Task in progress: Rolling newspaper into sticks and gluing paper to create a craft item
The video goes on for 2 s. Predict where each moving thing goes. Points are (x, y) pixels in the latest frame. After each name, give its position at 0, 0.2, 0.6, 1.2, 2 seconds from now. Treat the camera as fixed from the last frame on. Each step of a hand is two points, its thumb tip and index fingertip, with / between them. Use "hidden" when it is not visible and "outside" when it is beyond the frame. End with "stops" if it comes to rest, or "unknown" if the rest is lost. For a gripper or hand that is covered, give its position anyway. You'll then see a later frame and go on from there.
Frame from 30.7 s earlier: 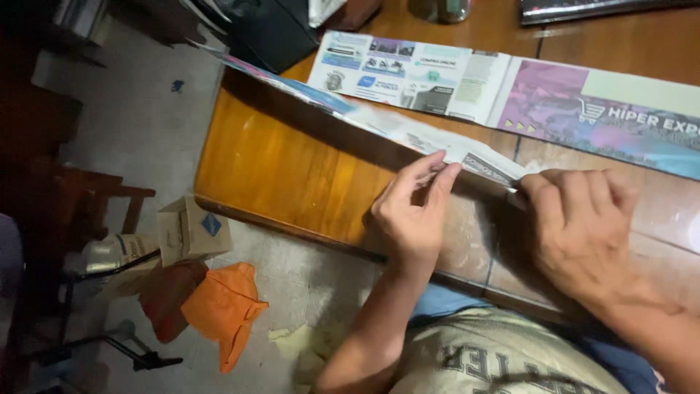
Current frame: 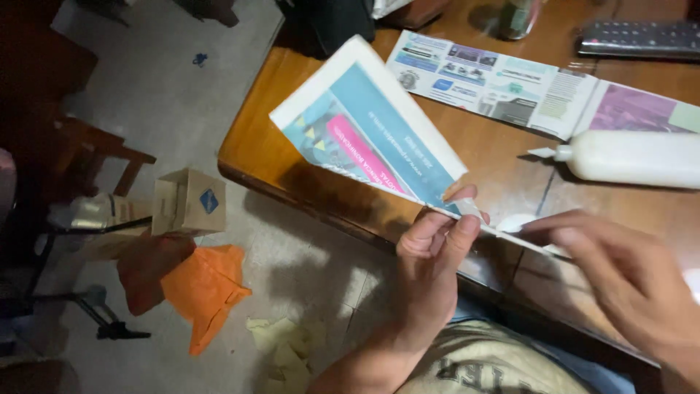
newspaper strip with teal and pink print: (394, 159) (403, 159) (404, 157) (398, 173) (391, 189)
left hand: (468, 220)/(472, 198) (475, 227)/(483, 212) (475, 225)/(486, 219) (459, 214)/(460, 212) (467, 214)/(475, 219)
right hand: (563, 232)/(533, 235) (516, 245)/(507, 265) (500, 253)/(504, 249) (584, 282)/(598, 269) (597, 289)/(600, 272)

